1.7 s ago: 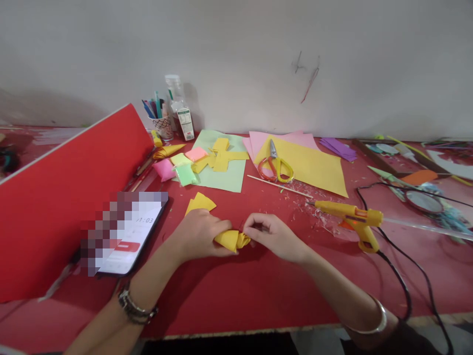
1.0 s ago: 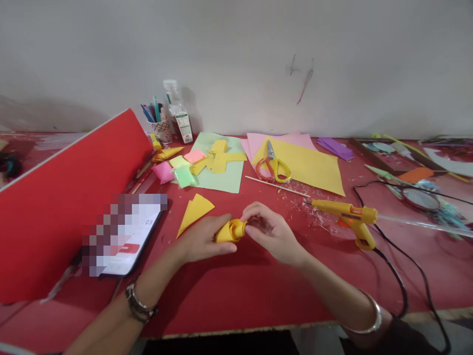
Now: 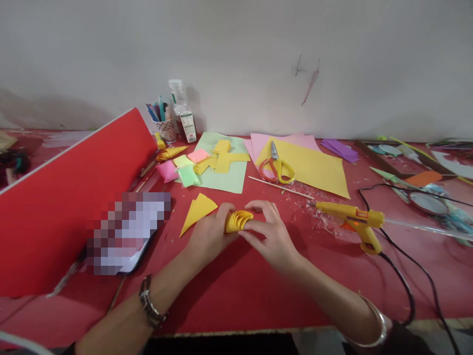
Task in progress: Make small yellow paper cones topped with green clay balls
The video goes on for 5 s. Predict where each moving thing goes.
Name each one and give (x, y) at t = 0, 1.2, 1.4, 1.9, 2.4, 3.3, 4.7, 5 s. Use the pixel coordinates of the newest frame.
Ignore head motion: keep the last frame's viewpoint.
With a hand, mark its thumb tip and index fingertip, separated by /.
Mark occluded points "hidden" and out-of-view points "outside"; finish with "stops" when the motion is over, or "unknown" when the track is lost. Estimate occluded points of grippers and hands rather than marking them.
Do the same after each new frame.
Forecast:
yellow hot glue gun: (355, 219) (355, 219) (355, 219) (401, 229) (402, 208) hidden (418, 231) (418, 231)
left hand: (237, 229)/(232, 214) (232, 230)/(236, 217) (229, 232)/(232, 209) (133, 206)/(146, 193) (213, 211)/(216, 193) (222, 220)/(224, 201) (221, 227)/(227, 218) (220, 227)/(227, 218)
right hand: (241, 229)/(239, 235) (351, 258)/(372, 281) (369, 243)/(376, 240) (388, 239)/(394, 241) (385, 218)/(388, 221) unknown

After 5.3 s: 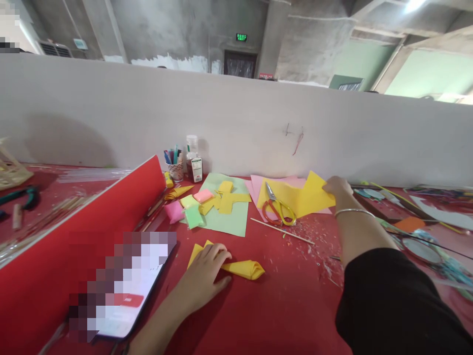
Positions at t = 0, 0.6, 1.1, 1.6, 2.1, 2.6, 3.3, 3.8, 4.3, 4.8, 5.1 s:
bag of green clay: (194, 217) (194, 217) (194, 217) (194, 217) (193, 212) (232, 239) (249, 270) (250, 267) (249, 270) stops
left hand: (225, 276)/(232, 265) (224, 275)/(232, 266) (225, 274)/(230, 266) (221, 269)/(223, 254) (218, 265)/(221, 257) (230, 263)/(226, 263) (235, 272)/(232, 282) (237, 267)/(239, 276) (237, 272)/(235, 284) stops

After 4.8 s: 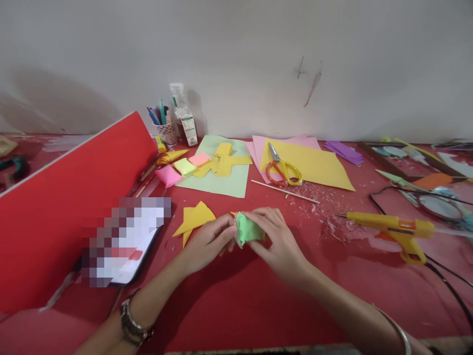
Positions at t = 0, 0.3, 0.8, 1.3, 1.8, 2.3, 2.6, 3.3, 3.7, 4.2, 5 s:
bag of green clay: (249, 230) (248, 230) (247, 230) (244, 228) (245, 228) (245, 226) (245, 223) (240, 219) (244, 219) (248, 226) (254, 231)
left hand: (237, 226)/(235, 243) (237, 228)/(236, 242) (239, 236)/(240, 246) (241, 234)/(235, 246) (246, 239)/(235, 252) (247, 236)/(238, 254) (246, 234)/(238, 251) (242, 232)/(234, 247) (240, 237)/(234, 243) (238, 229)/(239, 239) (241, 234)/(242, 237)
right hand: (256, 237)/(239, 219) (257, 235)/(239, 218) (257, 231)/(237, 221) (246, 246)/(247, 244) (247, 244)/(247, 251) (242, 246)/(247, 251) (244, 243)/(247, 249) (251, 241)/(251, 251) (249, 241)/(249, 253) (247, 238)/(245, 230) (250, 233)/(247, 231)

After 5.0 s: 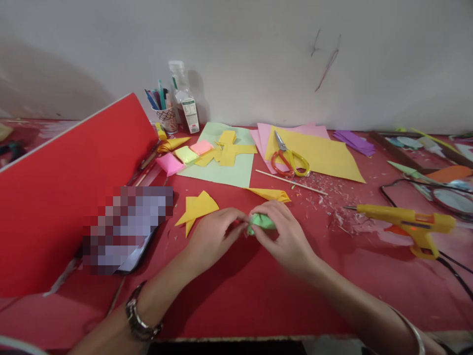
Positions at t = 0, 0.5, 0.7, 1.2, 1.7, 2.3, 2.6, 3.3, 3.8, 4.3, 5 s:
bag of green clay: (259, 222) (261, 224) (260, 224) (262, 224) (264, 223) (262, 227) (259, 229) (249, 218) (253, 228) (252, 224) (254, 240)
left hand: (245, 224)/(246, 227) (247, 219)/(230, 222) (217, 197)/(200, 185) (222, 201)/(217, 182) (249, 228)/(248, 233) (251, 229)/(246, 240) (253, 231)/(242, 242) (262, 241)/(241, 249) (266, 250)/(244, 259) (260, 243)/(244, 256) (261, 246)/(240, 259)
right hand: (255, 224)/(252, 221) (255, 223)/(252, 223) (255, 223)/(252, 223) (257, 223)/(254, 220) (257, 220)/(257, 220) (254, 223)/(252, 223) (253, 226)/(249, 224) (247, 239)/(255, 251) (256, 241)/(270, 259) (255, 237)/(264, 254) (255, 242)/(275, 256)

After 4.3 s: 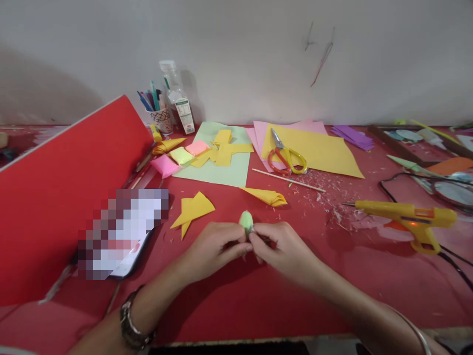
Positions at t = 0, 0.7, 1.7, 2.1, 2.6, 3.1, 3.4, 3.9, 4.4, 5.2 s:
bag of green clay: (247, 225) (248, 241) (249, 255) (250, 255) (256, 267) (251, 246) (243, 230) (241, 234) (239, 232) (245, 231)
left hand: (255, 244)/(239, 257) (255, 247)/(234, 262) (262, 250)/(236, 261) (262, 255)/(238, 264) (265, 267)/(238, 271) (250, 232)/(231, 248) (241, 232)/(228, 247) (249, 244)/(248, 228) (244, 242)/(241, 227) (253, 239)/(241, 227)
right hand: (251, 238)/(260, 255) (250, 242)/(270, 257) (250, 242)/(275, 272) (247, 244)/(268, 269) (251, 257)/(267, 276) (255, 242)/(278, 262) (255, 237)/(262, 245) (257, 227)/(251, 234) (241, 241)/(238, 241) (260, 221)/(259, 233)

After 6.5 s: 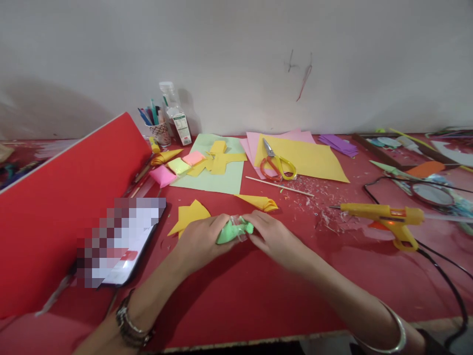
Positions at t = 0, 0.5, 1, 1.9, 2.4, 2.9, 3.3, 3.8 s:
bag of green clay: (233, 232) (232, 235) (232, 234) (207, 205) (202, 216) stops
small piece of green clay: (249, 228) (251, 232) (268, 206) (259, 237) (254, 235) (248, 232) (244, 230) hidden
left hand: (236, 237)/(227, 231) (241, 241)/(228, 234) (238, 240)/(227, 232) (207, 209)/(204, 196) (194, 197)/(192, 182) (175, 158)/(171, 145) (174, 154)/(172, 152) (166, 151)/(164, 159)
right hand: (249, 233)/(240, 228) (240, 236)/(248, 245) (268, 198)/(262, 202) (248, 219)/(235, 223) (245, 224)/(236, 233) (240, 235)/(222, 234) (240, 236)/(229, 237) (239, 233)/(236, 243)

